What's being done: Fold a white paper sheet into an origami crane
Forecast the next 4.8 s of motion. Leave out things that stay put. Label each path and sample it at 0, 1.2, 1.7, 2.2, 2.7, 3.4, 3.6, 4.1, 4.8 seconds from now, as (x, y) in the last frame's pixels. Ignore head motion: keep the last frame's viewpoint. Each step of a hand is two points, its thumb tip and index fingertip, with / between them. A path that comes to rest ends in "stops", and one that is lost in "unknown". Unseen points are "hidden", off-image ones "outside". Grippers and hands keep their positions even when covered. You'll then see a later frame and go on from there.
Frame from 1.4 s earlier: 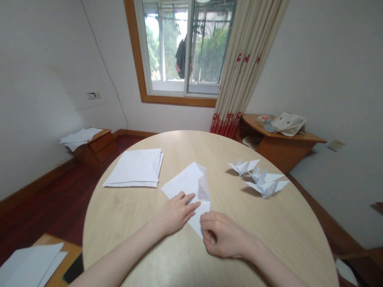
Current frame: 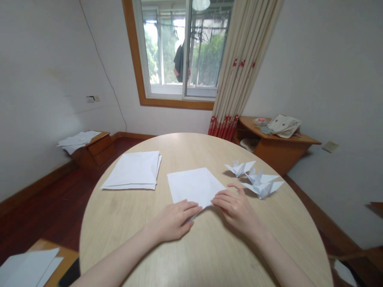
white origami paper sheet: (194, 190) (190, 191) (187, 200) (180, 216) (177, 224) (174, 233) (174, 233) (175, 231) (175, 230)
left hand: (192, 222)/(203, 209) (191, 206)/(190, 196) (189, 204)/(190, 196) (186, 218)/(200, 217) (193, 200)/(193, 228) (194, 233)/(197, 233) (193, 230)/(198, 233) (195, 227)/(190, 226) (197, 221)/(198, 231)
right hand: (218, 201)/(210, 206) (210, 206)/(210, 212) (209, 205)/(211, 209) (208, 209)/(210, 214) (205, 216)/(208, 218) (201, 222)/(204, 225) stops

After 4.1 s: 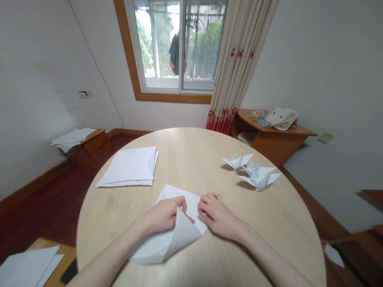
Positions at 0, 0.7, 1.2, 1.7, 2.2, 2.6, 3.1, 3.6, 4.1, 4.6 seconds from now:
left hand: (192, 221)/(187, 220) (194, 215)/(196, 224) (196, 218)/(196, 225) (193, 233)/(197, 227) (191, 231)/(198, 226) (194, 231)/(198, 224) stops
right hand: (200, 214)/(202, 219) (199, 214)/(202, 219) (199, 215)/(203, 219) (200, 212)/(204, 216) (201, 211)/(204, 215) (200, 209)/(206, 204) (209, 197)/(215, 195) (211, 196)/(213, 200) (210, 228)/(213, 232) (211, 227)/(213, 232)

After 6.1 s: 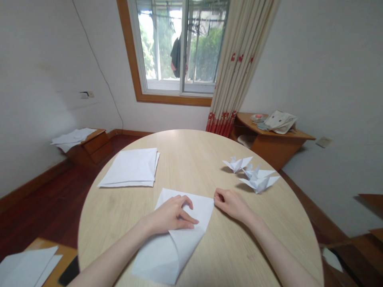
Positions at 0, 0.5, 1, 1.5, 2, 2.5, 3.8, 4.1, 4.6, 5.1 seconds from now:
white origami paper sheet: (174, 231) (177, 232) (180, 235) (185, 228) (185, 216) (184, 209) (187, 201) (187, 202) (189, 201) (189, 198)
left hand: (194, 229)/(198, 224) (194, 214)/(201, 207) (199, 242)/(199, 205) (195, 232)/(197, 200) (190, 214)/(193, 197) (186, 206)/(187, 197) (193, 211)/(188, 191) (190, 209)/(189, 193) (189, 212)/(190, 197) (182, 204)/(187, 196)
right hand: (217, 198)/(218, 203) (209, 195)/(210, 201) (208, 199)/(206, 202) (206, 206)/(200, 198) (206, 207)/(196, 195) (205, 204)/(200, 202) (205, 210)/(204, 216) (206, 201)/(198, 192) (205, 200)/(198, 190) (205, 207)/(200, 202)

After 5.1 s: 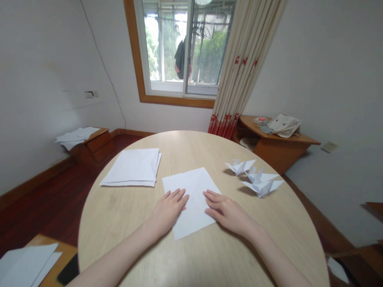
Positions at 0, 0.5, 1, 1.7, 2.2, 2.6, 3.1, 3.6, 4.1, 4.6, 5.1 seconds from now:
white origami paper sheet: (191, 200) (193, 197) (193, 197) (197, 194) (199, 193) (200, 194) (198, 195) (199, 198) (199, 201) stops
left hand: (183, 205)/(189, 198) (185, 206)/(194, 198) (196, 233)/(193, 219) (192, 212)/(190, 215) (192, 210)/(191, 213) (194, 215)/(192, 219) (192, 213)/(190, 216) (194, 219)/(194, 218) (194, 224)/(205, 217) stops
right hand: (207, 210)/(201, 204) (210, 237)/(201, 203) (211, 243)/(198, 205) (220, 229)/(205, 219) (217, 206)/(219, 211) (219, 195)/(220, 194) (211, 198)/(207, 188) (208, 202)/(208, 204) stops

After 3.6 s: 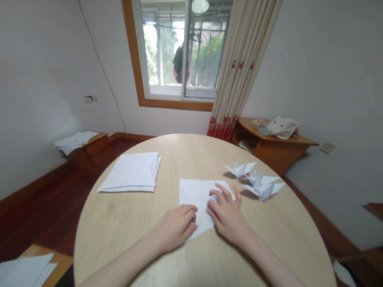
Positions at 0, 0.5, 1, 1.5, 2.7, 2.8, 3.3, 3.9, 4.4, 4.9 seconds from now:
white origami paper sheet: (200, 203) (200, 206) (200, 206) (200, 206) (187, 202) stops
left hand: (195, 225)/(195, 225) (195, 230)/(206, 224) (195, 230)/(206, 222) (195, 230)/(206, 221) (182, 220)/(199, 213) (182, 220)/(198, 213) (180, 220)/(198, 212) (194, 226)/(199, 213) (192, 221)/(199, 213) (191, 222)/(199, 213)
right hand: (209, 207)/(209, 209) (210, 208)/(208, 210) (209, 207)/(206, 209) (208, 208)/(206, 209) (210, 203)/(212, 206) (209, 203)/(213, 209) (208, 207)/(211, 213) (208, 215)/(211, 223) (210, 225)/(212, 233) (211, 238)/(212, 246)

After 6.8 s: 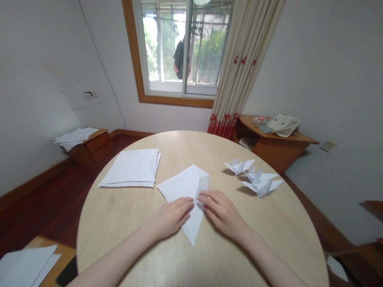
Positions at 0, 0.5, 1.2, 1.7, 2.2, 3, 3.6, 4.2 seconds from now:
white origami paper sheet: (187, 198) (192, 198) (194, 196) (191, 193) (188, 197) (185, 203) (177, 226) (175, 234)
left hand: (188, 214)/(196, 208) (195, 224)/(200, 210) (201, 255)/(202, 213) (197, 219)/(193, 223) (189, 202)/(187, 197) (182, 212)/(193, 215) (189, 228)/(192, 236) (194, 237)/(194, 227)
right hand: (206, 205)/(196, 201) (206, 206)/(200, 203) (206, 199)/(210, 206) (209, 196)/(212, 205) (205, 200)/(206, 207) (204, 209)/(201, 211) (204, 224)/(199, 221) (201, 225)/(206, 224)

